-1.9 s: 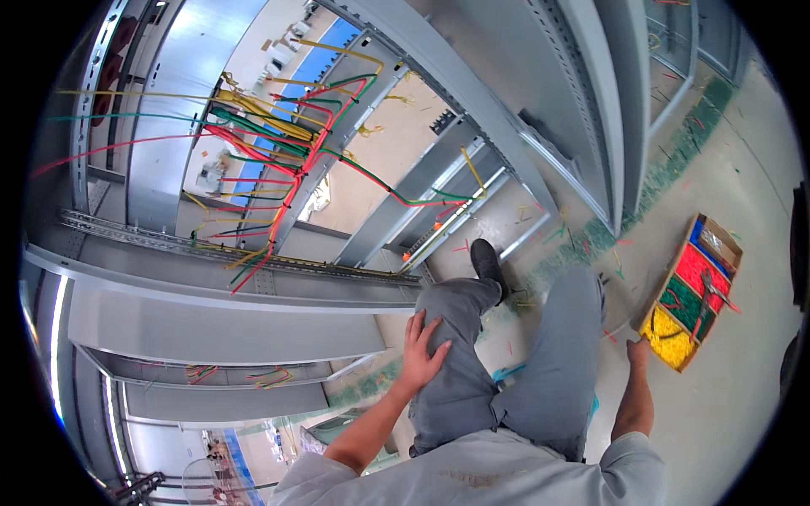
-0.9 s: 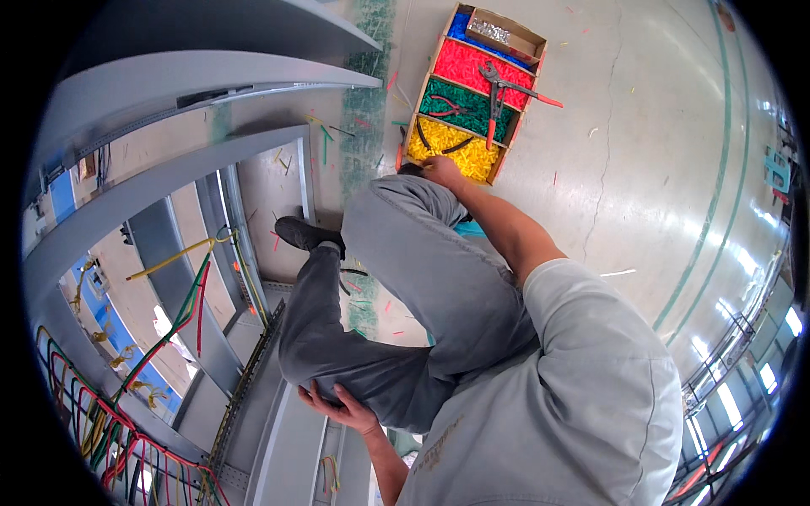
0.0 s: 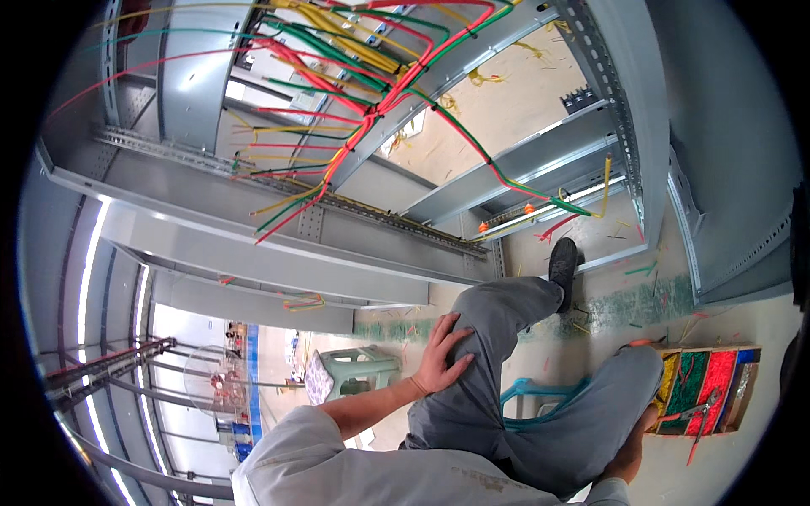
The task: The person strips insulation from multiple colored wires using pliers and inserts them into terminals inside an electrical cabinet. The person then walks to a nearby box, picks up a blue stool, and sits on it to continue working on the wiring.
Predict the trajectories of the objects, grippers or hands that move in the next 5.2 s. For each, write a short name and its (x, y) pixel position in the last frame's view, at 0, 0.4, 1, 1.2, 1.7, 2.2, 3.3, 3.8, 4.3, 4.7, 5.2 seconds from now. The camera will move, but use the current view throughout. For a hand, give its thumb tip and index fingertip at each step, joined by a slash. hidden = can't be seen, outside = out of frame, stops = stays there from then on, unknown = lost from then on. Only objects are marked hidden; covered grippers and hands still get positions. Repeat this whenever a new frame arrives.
left hand: (470, 357)/(470, 331) (472, 360)/(472, 334) (485, 362)/(488, 335) (489, 367)/(491, 340) (494, 375)/(496, 350) (482, 370)/(481, 348) (468, 360)/(518, 375) (484, 360)/(526, 378) (479, 360)/(519, 379) (467, 362)/(512, 379) (480, 363)/(512, 372)
right hand: (646, 402)/(647, 405) (646, 402)/(646, 406) (645, 410)/(645, 408) (646, 413)/(648, 408) (646, 417)/(650, 413) (643, 418)/(651, 415) (494, 400)/(499, 388) (492, 402)/(494, 391) (491, 403)/(493, 388) (493, 407)/(498, 387) (494, 411)/(498, 386)

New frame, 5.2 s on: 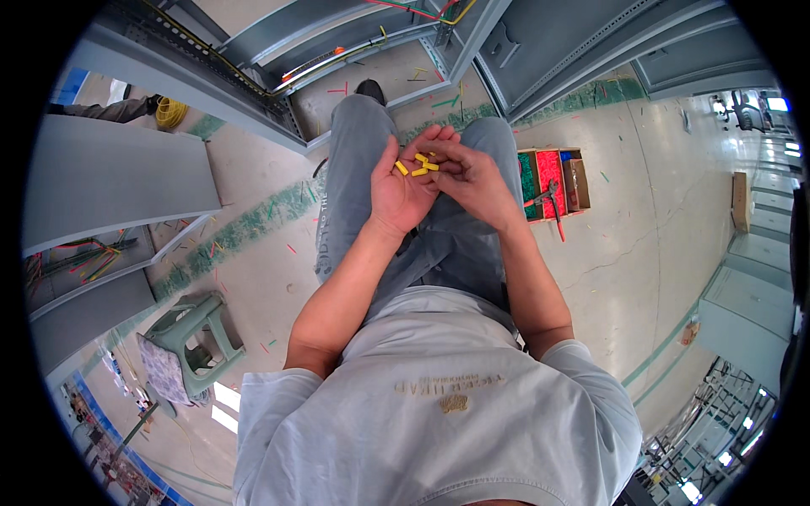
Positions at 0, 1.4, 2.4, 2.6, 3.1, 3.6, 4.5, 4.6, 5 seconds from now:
handful of yellow wire sleeves: (419, 164) (502, 109) (570, 131) (567, 131) (553, 129) (564, 141) (570, 140) stops
handful of green wire sleeves: hidden hidden hidden (518, 191) (557, 176) (587, 156) (583, 153) (582, 152) (574, 151)
left hand: (391, 138)/(438, 127) (511, 92)/(525, 98) (565, 113)/(579, 127) (561, 109)/(574, 125) (552, 103)/(564, 124) (567, 116)/(576, 142) (579, 127)/(584, 147) stops
right hand: (435, 177)/(426, 149) (515, 214)/(513, 209) (517, 184)/(519, 183) (522, 185)/(522, 183) (568, 179)/(559, 166) (615, 167)/(586, 144) (596, 156)/(581, 141) (592, 159)/(582, 142) (586, 160)/(579, 143)

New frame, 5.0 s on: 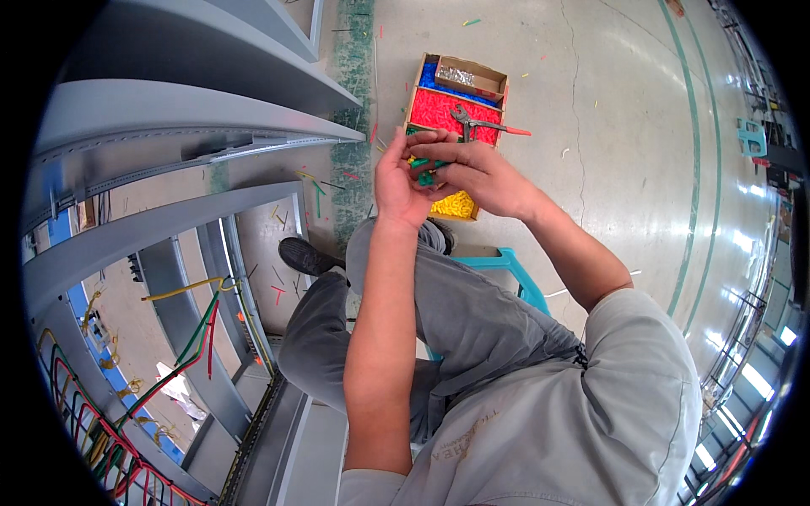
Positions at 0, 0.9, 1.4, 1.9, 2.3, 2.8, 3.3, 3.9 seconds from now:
handful of green wire sleeves: (425, 172) (409, 172) (416, 162) (421, 156) (421, 158) (423, 155) stops
left hand: (395, 128)/(433, 134) (378, 132)/(402, 158) (386, 127)/(413, 151) (391, 123)/(418, 144) (392, 123)/(417, 145) unknown
right hand: (447, 174)/(415, 159) (453, 143)/(451, 137) (435, 119)/(433, 106) (443, 111)/(443, 107) (457, 104)/(448, 102) (461, 103)/(447, 104) (456, 107)/(449, 103) (456, 110)/(453, 105)

